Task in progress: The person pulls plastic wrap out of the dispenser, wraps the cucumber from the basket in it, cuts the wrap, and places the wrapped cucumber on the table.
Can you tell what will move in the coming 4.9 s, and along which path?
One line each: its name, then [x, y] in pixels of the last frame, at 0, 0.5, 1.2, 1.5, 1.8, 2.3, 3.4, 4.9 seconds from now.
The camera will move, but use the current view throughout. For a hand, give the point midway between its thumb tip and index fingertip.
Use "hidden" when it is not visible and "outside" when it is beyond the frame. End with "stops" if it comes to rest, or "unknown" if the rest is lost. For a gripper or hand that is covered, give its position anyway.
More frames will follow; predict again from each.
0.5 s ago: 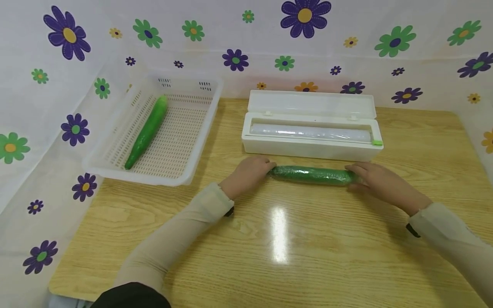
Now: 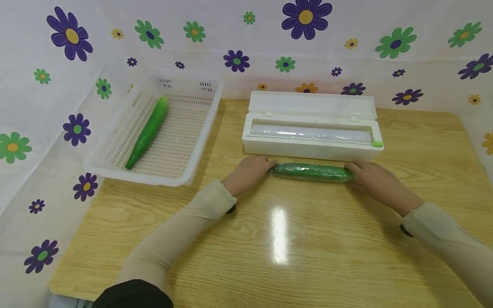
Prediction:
dark green cucumber: [313, 172] [311, 174] [376, 180] [417, 178] [427, 178] [422, 179] [432, 184] [432, 184]
left hand: [261, 165] [262, 166] [268, 163] [264, 163] [261, 163] [257, 161] [228, 151] [259, 135]
right hand: [330, 174] [308, 174] [381, 184] [415, 184] [426, 180] [417, 180] [356, 144] [347, 144]

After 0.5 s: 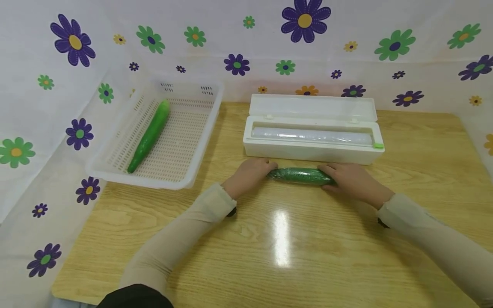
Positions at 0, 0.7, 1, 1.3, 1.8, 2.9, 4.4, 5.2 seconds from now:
dark green cucumber: [312, 176] [377, 182] [418, 179] [429, 179] [424, 180] [433, 186] stops
left hand: [263, 169] [269, 166] [265, 165] [262, 165] [258, 163] [229, 153] [259, 137] [257, 126]
right hand: [309, 176] [382, 186] [417, 185] [428, 181] [419, 181] [356, 146] [348, 146] [344, 139]

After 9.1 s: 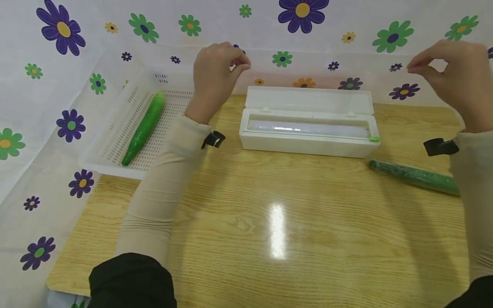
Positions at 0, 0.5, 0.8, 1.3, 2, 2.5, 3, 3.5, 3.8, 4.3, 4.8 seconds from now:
clear plastic wrap sheet: [320, 96] [321, 92] [322, 93] [324, 101] [326, 114] [327, 121] [318, 155] [311, 179] [308, 183] [306, 185] [305, 186]
left hand: [240, 69] [237, 65] [235, 69] [232, 84] [225, 105] [221, 115] [217, 160] [228, 215] [234, 222] [228, 224] [237, 219]
right hand: [396, 69] [403, 59] [407, 63] [413, 77] [425, 99] unknown

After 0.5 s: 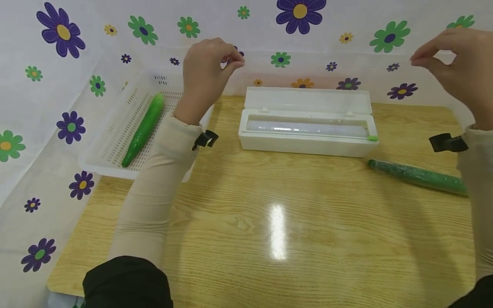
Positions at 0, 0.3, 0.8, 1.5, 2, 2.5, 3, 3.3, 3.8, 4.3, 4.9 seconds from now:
clear plastic wrap sheet: [319, 92] [320, 94] [322, 101] [323, 114] [325, 121] [317, 155] [310, 179] [307, 183] [305, 185] stops
left hand: [235, 66] [233, 70] [230, 85] [224, 105] [220, 115] [216, 160] [228, 215] [233, 222] [227, 224] [237, 219] [239, 218]
right hand: [399, 59] [403, 63] [410, 76] [421, 99] unknown

